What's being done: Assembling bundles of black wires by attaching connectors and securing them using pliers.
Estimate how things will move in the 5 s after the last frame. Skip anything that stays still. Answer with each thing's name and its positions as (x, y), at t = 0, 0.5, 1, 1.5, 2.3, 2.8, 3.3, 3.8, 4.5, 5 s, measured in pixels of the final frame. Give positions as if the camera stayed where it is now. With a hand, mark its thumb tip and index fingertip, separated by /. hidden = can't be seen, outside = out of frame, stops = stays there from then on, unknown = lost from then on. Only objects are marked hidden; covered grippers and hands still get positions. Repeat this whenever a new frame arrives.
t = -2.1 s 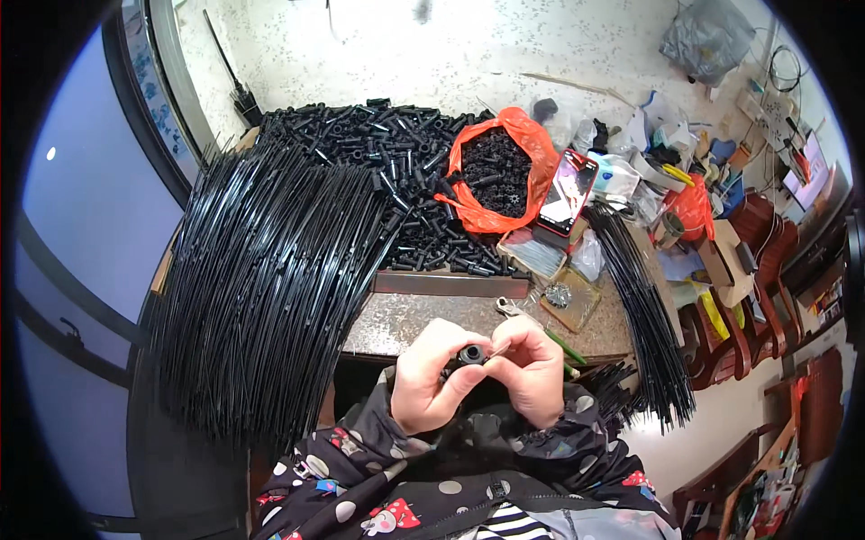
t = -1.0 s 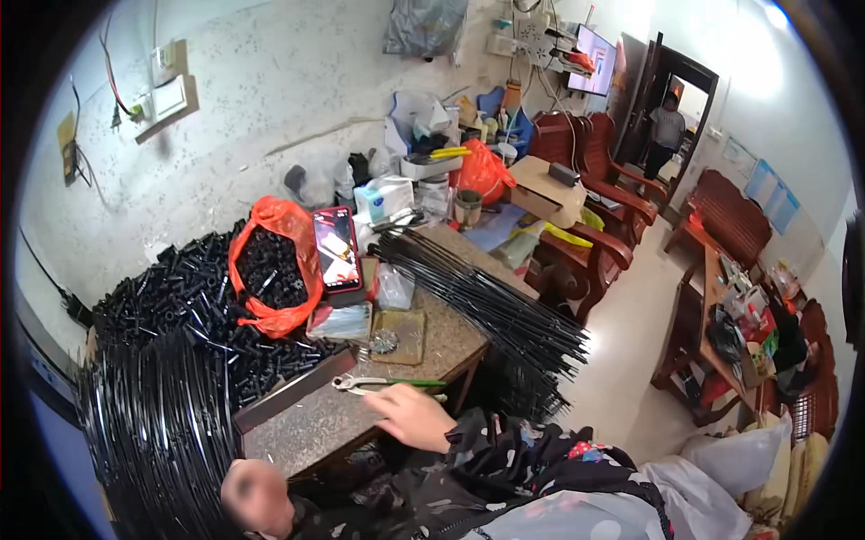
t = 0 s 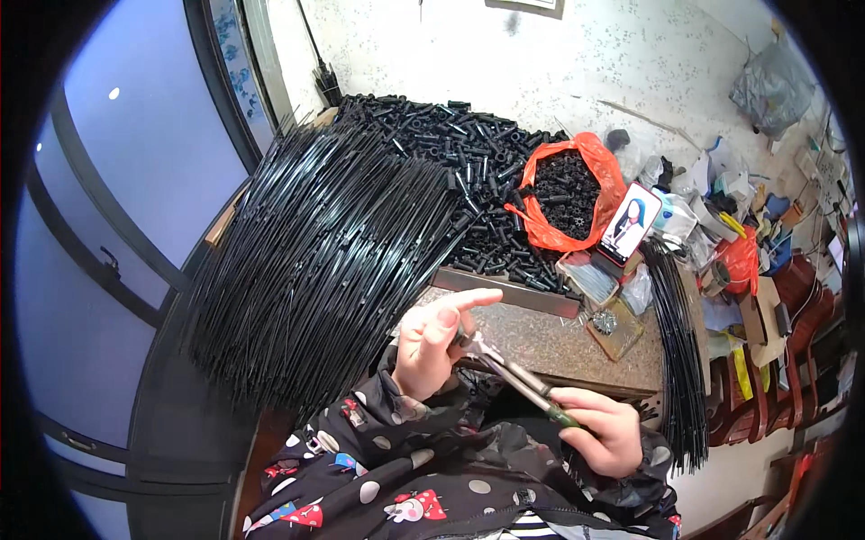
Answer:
green-handled pliers: (520, 379) (532, 367) (536, 384) (538, 378) (511, 404) (584, 316) (631, 307) (630, 341) (634, 390) (540, 401)
black wire bundle with connector: (457, 343) (447, 318) (477, 330) (480, 334) (482, 340) (468, 344) (482, 356) (544, 360) (536, 364) (491, 332)
left hand: (460, 324)/(499, 312) (489, 324)/(501, 319) (536, 396)/(526, 331) (536, 414)/(528, 337) (525, 366)/(521, 349) (521, 386)/(513, 333) (529, 392)/(527, 357) (583, 395)/(572, 327) (574, 411)/(574, 334) (548, 385)/(547, 331)
right hand: (569, 450)/(570, 424) (577, 400)/(580, 378) (567, 430)/(569, 411) (579, 406)/(586, 378) (499, 449)/(499, 434) (609, 357)/(609, 339) (623, 338)/(633, 333) (575, 367)/(591, 359) (549, 390)/(589, 367) (553, 450)/(537, 421)

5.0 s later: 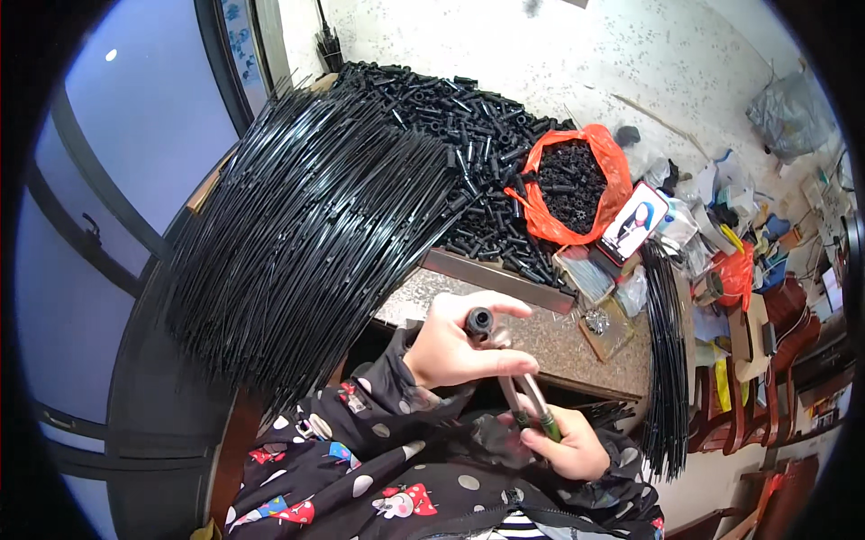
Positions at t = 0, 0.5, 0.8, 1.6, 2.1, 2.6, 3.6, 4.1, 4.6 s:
green-handled pliers: (524, 398) (543, 389) (537, 394) (548, 344) stops
black wire bundle with connector: (478, 323) (487, 327) (468, 325) (463, 331) (452, 349) (718, 308) (666, 335) hidden hidden
bundle of black wires: hidden hidden hidden hidden hidden hidden hidden (295, 113) (518, 8)
left hand: (535, 384)/(538, 327) (538, 357)/(526, 335) (534, 368)/(522, 326) (517, 355)/(533, 334) (276, 288)/(356, 238) (461, 356)/(465, 328) (263, 205)/(255, 197) (297, 147)/(279, 162) (536, 35)/(521, 43)
right hand: (534, 450)/(519, 418) (556, 434)/(548, 397) (533, 438)/(532, 393) (557, 379)/(576, 365) (516, 412)/(540, 360) (717, 381)/(728, 371) (677, 407)/(696, 390) (546, 375)/(543, 361) (566, 366)/(559, 358)

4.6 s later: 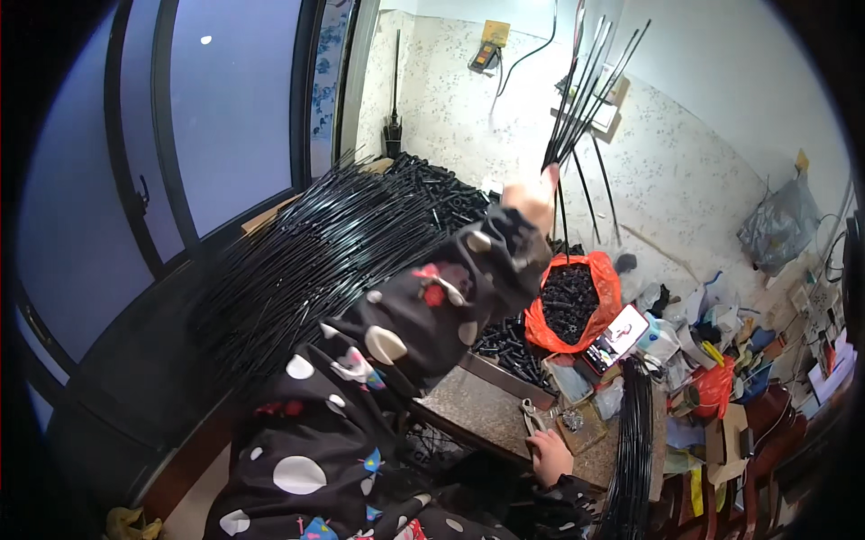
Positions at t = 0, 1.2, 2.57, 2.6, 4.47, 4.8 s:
bundle of black wires: (561, 148) (534, 359) (501, 411) (503, 406) (495, 386) (503, 378)
left hand: (569, 175)/(557, 178) (368, 313)/(364, 305) (478, 475)/(495, 471) (479, 471)/(496, 466) (489, 459)/(511, 454) (495, 451)/(516, 445)
right hand: (542, 462)/(537, 454) (526, 442)/(517, 433) (545, 377)/(511, 382) (549, 369)/(516, 374) (557, 393)/(554, 380) (567, 403)/(571, 402)

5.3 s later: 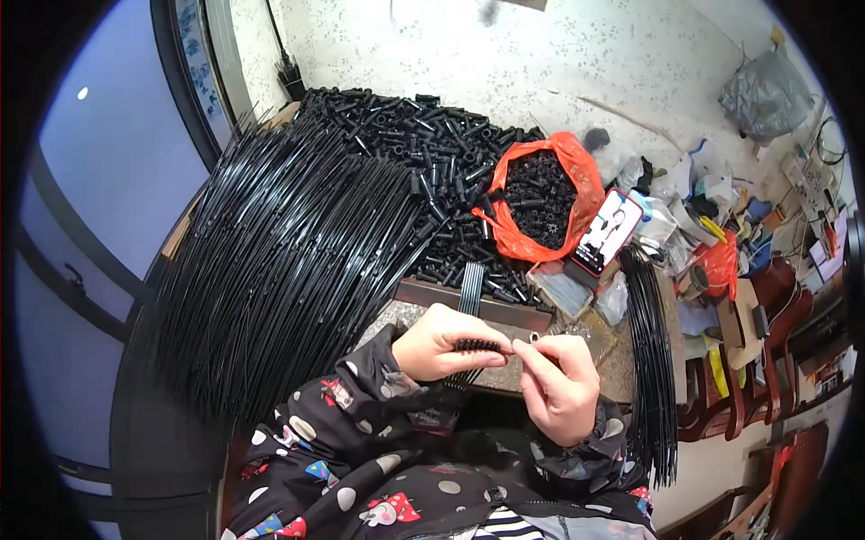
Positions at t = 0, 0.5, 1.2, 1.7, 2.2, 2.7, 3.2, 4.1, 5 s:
bundle of black wires: (466, 337) (467, 348) (465, 345) (467, 348) (465, 343) (469, 345) (465, 340) (447, 399) (445, 399)
thin silver tie wire: (515, 344) (515, 359) (510, 361) (502, 368) (478, 371) (523, 373) (507, 376) (431, 516) (422, 507)
left hand: (506, 370)/(516, 358) (514, 384)/(524, 366) (513, 398)/(526, 373) (513, 397)/(523, 376) (508, 401)/(517, 384) (517, 405)/(538, 384) (514, 408)/(531, 388) (454, 422)/(474, 372) (450, 449)/(470, 390)
right hand: (544, 382)/(533, 360) (538, 393)/(531, 369) (538, 384)/(530, 370) (526, 384)/(511, 353) (514, 391)/(499, 358) (562, 396)/(554, 382) (546, 399)/(536, 388) (496, 348)/(487, 346) (508, 330)/(503, 323)

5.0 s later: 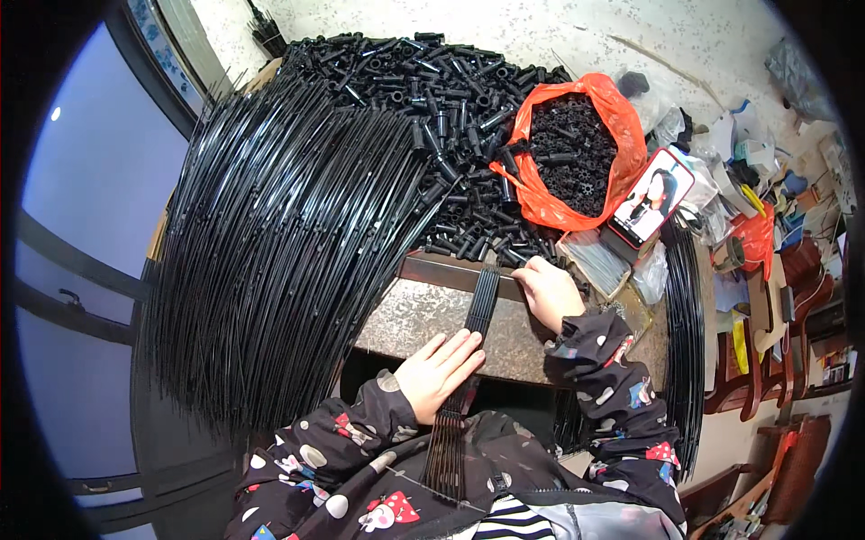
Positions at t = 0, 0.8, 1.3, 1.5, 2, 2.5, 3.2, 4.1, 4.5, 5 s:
thin silver tie wire: (439, 493) (463, 458) (461, 460) (462, 470) (460, 478) (460, 489) (452, 469) (457, 471) (460, 472) (479, 460)
thin silver tie wire: hidden hidden hidden hidden hidden hidden (569, 246) (507, 271) (496, 270) (514, 273)
right hand: (532, 298)/(526, 289) (531, 283)/(524, 276) (526, 287)/(523, 283) (525, 289)/(521, 283) (555, 301)/(545, 290) (552, 292)/(546, 285) (581, 261)/(588, 250) (540, 296)/(535, 287) (536, 294)/(530, 285) (562, 296)/(558, 284)

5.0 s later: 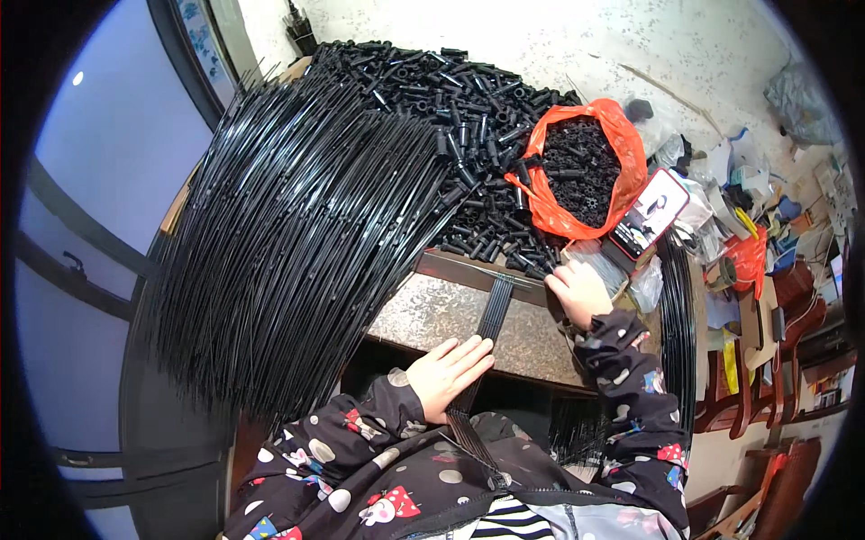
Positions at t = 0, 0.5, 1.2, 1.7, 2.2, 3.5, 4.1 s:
bundle of black wires: (473, 378) (477, 377) (490, 403) (461, 336) (635, 325) (486, 385) (498, 401)
thin silver tie wire: (520, 279) (507, 276) hidden hidden hidden (497, 332) (528, 343)
left hand: (460, 417)/(498, 369) (466, 423)/(501, 370) (496, 408)/(509, 361) (478, 295)/(485, 320) (568, 447)/(587, 428) (483, 268)/(474, 250) (495, 286)/(488, 279)
right hand: (565, 304)/(561, 292) (532, 293)/(529, 285) (652, 519)/(611, 510) (477, 415)/(466, 414) (703, 321)/(672, 300) (514, 352)/(508, 344) (534, 362)/(531, 357)

